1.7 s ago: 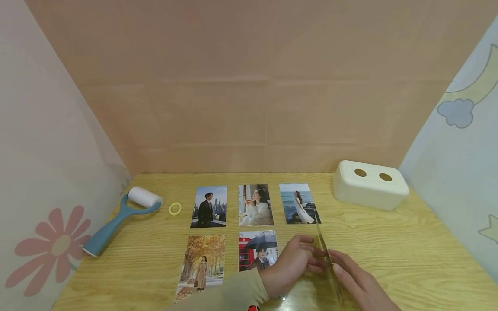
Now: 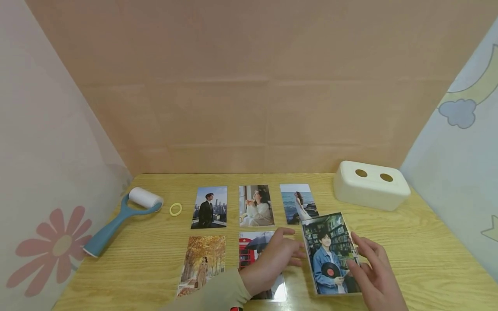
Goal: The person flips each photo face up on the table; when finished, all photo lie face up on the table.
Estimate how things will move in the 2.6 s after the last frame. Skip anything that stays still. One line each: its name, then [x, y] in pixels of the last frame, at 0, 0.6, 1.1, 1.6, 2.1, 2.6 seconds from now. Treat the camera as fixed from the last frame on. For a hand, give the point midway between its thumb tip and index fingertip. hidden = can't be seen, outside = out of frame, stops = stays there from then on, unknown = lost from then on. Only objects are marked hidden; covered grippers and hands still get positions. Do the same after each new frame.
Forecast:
photo of man in denim jacket holding a vinyl record: [331, 255] [325, 259] [318, 264] stops
left hand: [303, 240] [303, 247] [305, 251] stops
right hand: [355, 246] [349, 256] [341, 263] [338, 266] stops

